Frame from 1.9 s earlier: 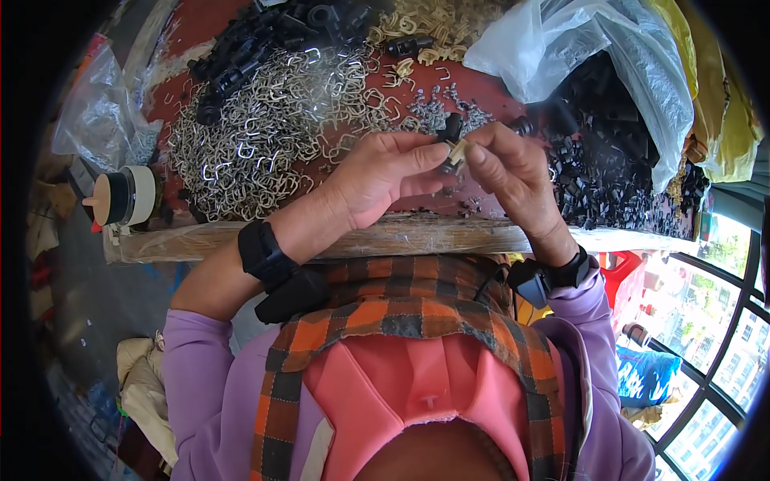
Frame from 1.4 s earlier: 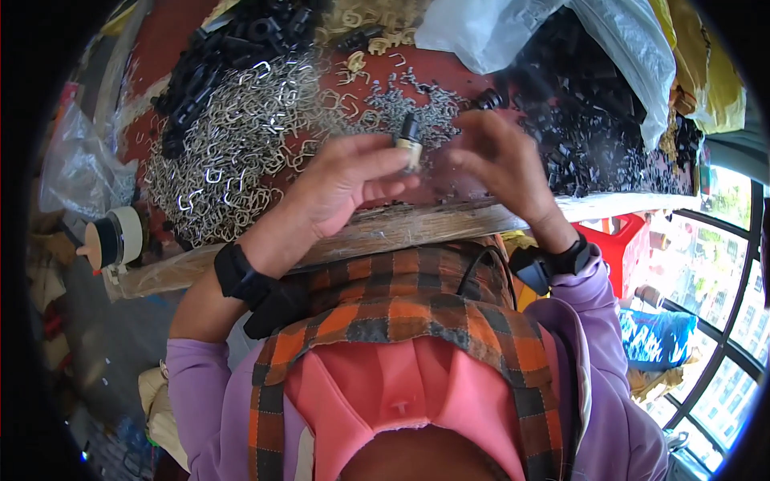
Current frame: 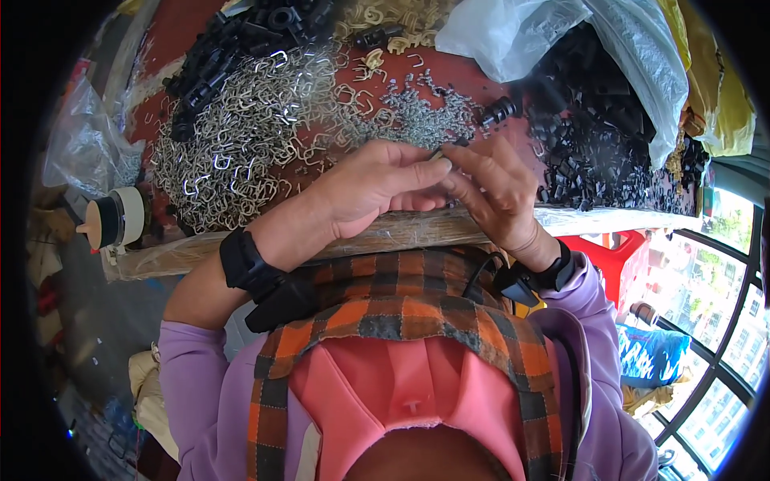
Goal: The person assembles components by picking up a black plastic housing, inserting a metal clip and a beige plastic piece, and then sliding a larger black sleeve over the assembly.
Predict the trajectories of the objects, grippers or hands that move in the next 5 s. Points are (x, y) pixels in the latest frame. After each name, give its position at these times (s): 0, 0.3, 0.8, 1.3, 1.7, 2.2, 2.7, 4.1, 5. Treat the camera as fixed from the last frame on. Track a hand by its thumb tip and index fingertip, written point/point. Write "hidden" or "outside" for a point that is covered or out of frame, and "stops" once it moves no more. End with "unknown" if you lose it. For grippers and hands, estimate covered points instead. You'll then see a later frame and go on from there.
black plastic housing: (438, 156) (402, 135) (376, 144) (400, 178) (397, 163) hidden hidden hidden hidden
beige plastic piece: (436, 156) (393, 147) (360, 150) hidden hidden hidden hidden hidden hidden
large black sleeve: hidden hidden (624, 121) (450, 179) (450, 176) (470, 220) (577, 201) hidden hidden
black plastic housing: (378, 36) (378, 36) (378, 36) (378, 36) (378, 36) (378, 36) (378, 36) hidden (379, 55)
left hand: (438, 164)/(450, 170) (391, 144)/(403, 152) (356, 149)/(370, 141) (402, 176)/(410, 170) (412, 169)/(417, 156) (456, 191)/(457, 163) (454, 149)/(436, 106) (372, 86)/(379, 70) (371, 58)/(381, 48)
right hand: (453, 176)/(453, 149) (534, 107)/(544, 83) (611, 126)/(607, 110) (432, 209)/(441, 162) (429, 204)/(438, 163) (455, 270)/(426, 164) (566, 201)/(571, 172) (486, 137)/(487, 133) (484, 142)/(482, 139)

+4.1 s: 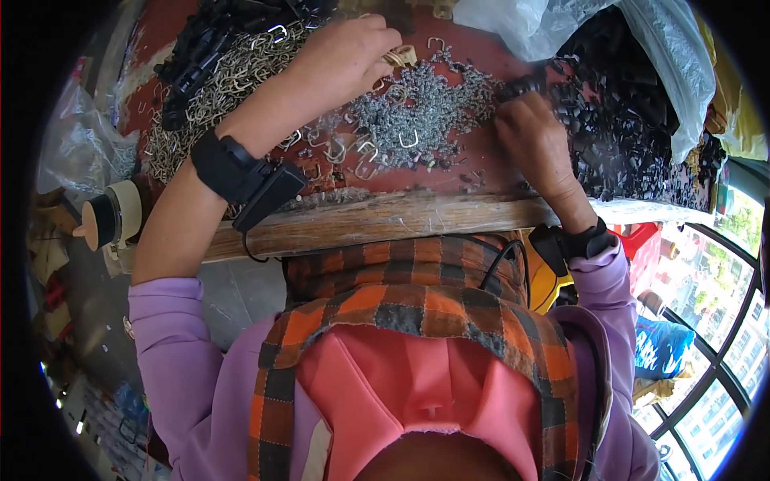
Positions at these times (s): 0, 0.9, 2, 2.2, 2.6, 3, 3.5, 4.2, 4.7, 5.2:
black plastic housing: hidden (393, 26) (461, 134) (462, 140) (458, 143) (369, 145) (270, 157) (275, 122) (284, 121) (290, 111)
left hand: (385, 60)/(393, 43) (383, 30)/(394, 19) (449, 127)/(466, 139) (456, 142)/(472, 150) (451, 145)/(468, 152) (354, 148)/(378, 150) (258, 167)/(280, 156) (262, 139)/(278, 128) (267, 137)/(281, 123) (272, 133)/(291, 115)
right hand: (509, 119)/(510, 115) (508, 125)/(506, 121) (474, 155)/(478, 149) (473, 160)/(475, 154) (466, 163)/(469, 155) (458, 161)/(457, 155) (338, 117)/(328, 112) (326, 103)/(332, 97) (310, 123)/(319, 119) (316, 127)/(323, 124)

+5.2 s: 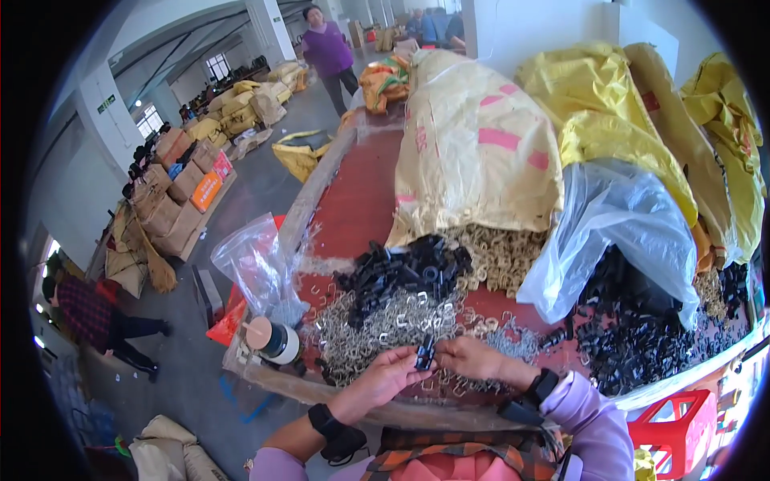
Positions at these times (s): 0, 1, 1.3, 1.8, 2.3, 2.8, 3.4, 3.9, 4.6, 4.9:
black plastic housing: (425, 354) (445, 347) (456, 345) (459, 355) (467, 360) (470, 366) (457, 355) (436, 353) (448, 349) (450, 353)
U-shaped metal clip: hidden hidden (473, 349) (475, 355) (474, 367) hidden hidden hidden hidden hidden
left hand: (412, 362)/(423, 356) (428, 355)/(446, 357) (440, 347)/(456, 346) (443, 357)/(458, 355) (452, 363)/(465, 358) (457, 373)/(467, 371) (449, 363)/(457, 362) (427, 358)/(437, 357) (441, 355)/(450, 355) (440, 357)/(449, 357)
right hand: (436, 366)/(438, 365) (465, 365)/(465, 367) (481, 349)/(482, 352) (482, 357)/(483, 357) (477, 370)/(481, 366) (474, 378)/(483, 373) (596, 359)/(601, 354) (592, 348)/(590, 345) (568, 348)/(568, 343) (500, 334)/(498, 328)

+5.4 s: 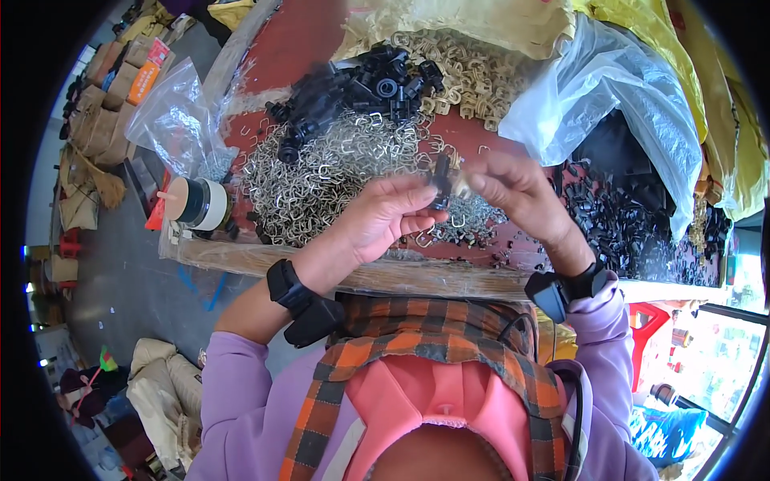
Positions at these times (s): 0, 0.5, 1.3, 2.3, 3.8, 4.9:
black plastic housing: (440, 182) (449, 202) (416, 197) (471, 207) (453, 209) (450, 223)
beige plastic piece: (462, 184) (445, 202) (414, 203) (470, 214) (440, 210) (448, 218)
large black sleeve: hidden hidden hidden hidden (570, 195) (490, 230)
left hand: (424, 189)/(437, 187) (434, 202)/(447, 202) (403, 198)/(416, 198) (462, 211)/(470, 211) (440, 209)/(449, 204) (454, 220)/(456, 213)
right hand: (473, 181)/(464, 184) (454, 198)/(454, 195) (578, 219)/(580, 208) (490, 214)/(483, 201) (563, 210)/(572, 176) (477, 255)/(484, 218)

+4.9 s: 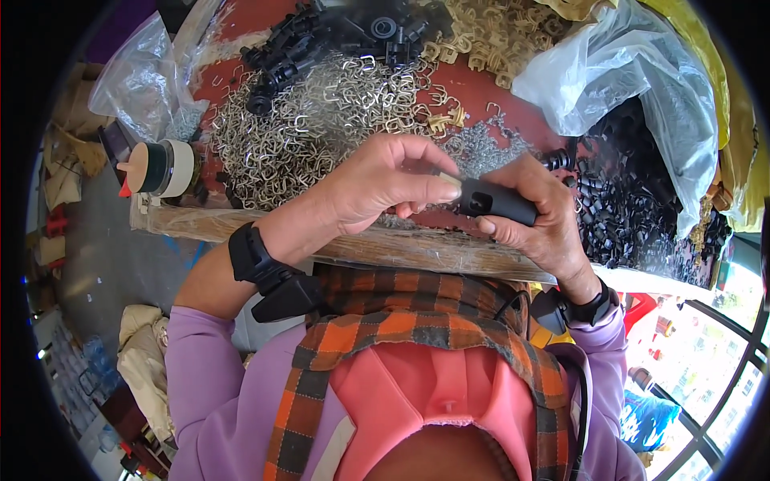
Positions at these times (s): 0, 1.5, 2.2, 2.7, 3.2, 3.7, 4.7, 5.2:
large black sleeve: (498, 202) (499, 203) (490, 217) (571, 239) hidden hidden hidden hidden
black plastic housing: hidden hidden hidden hidden (303, 49) (415, 151) (471, 210) (474, 209)
left hand: (456, 187)/(458, 178) (458, 177)/(466, 167) (471, 193)/(477, 173) (464, 213)/(466, 171) (291, 62)/(297, 44) (396, 135)/(419, 146) (455, 201)/(471, 205) (460, 218)/(471, 218)
right hand: (480, 231)/(491, 187) (480, 219)/(500, 179) (473, 254)/(476, 179) (554, 253)/(563, 209) (596, 362)/(605, 361) (504, 215)/(505, 207) (491, 231)/(494, 219) (476, 239)/(477, 229)

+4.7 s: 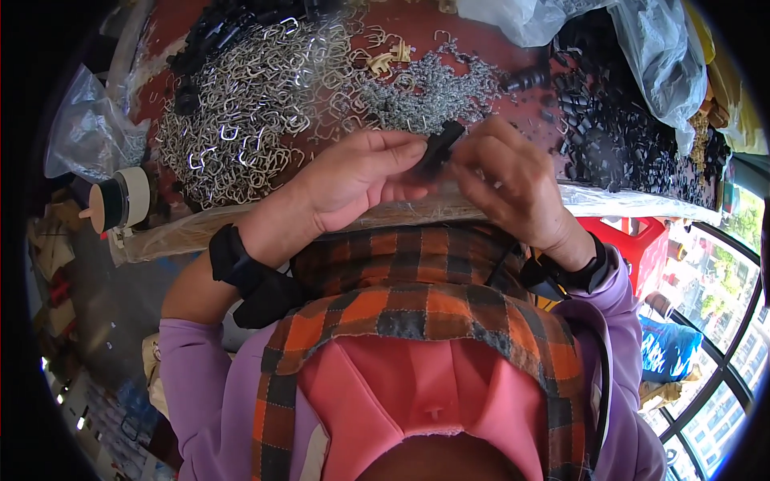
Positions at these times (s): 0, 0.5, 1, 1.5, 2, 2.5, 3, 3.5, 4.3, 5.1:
black plastic housing: (438, 149) (442, 148) (347, 108) (295, 116) (340, 97) (353, 88) (375, 91) (394, 113) (367, 106) (408, 104)
U-shaped metal clip: hidden hidden hidden hidden (371, 94) (384, 113) (423, 92) (404, 141) hidden hidden
left hand: (415, 143)/(438, 144) (426, 161)/(441, 158) (326, 122)/(349, 112) (278, 127)/(297, 120) (314, 110)/(340, 93) (328, 103)/(355, 85) (349, 102)/(376, 89) (371, 124)/(397, 119) (352, 129)/(372, 119) (390, 121)/(405, 110)
right hand: (466, 169)/(466, 154) (451, 181)/(448, 170) (407, 95)/(403, 79) (349, 60)/(351, 55) (379, 92)/(379, 104) (406, 110)/(412, 108) (425, 103)/(429, 96) (415, 132)/(420, 119) (406, 76)/(400, 58) (438, 105)/(433, 107)

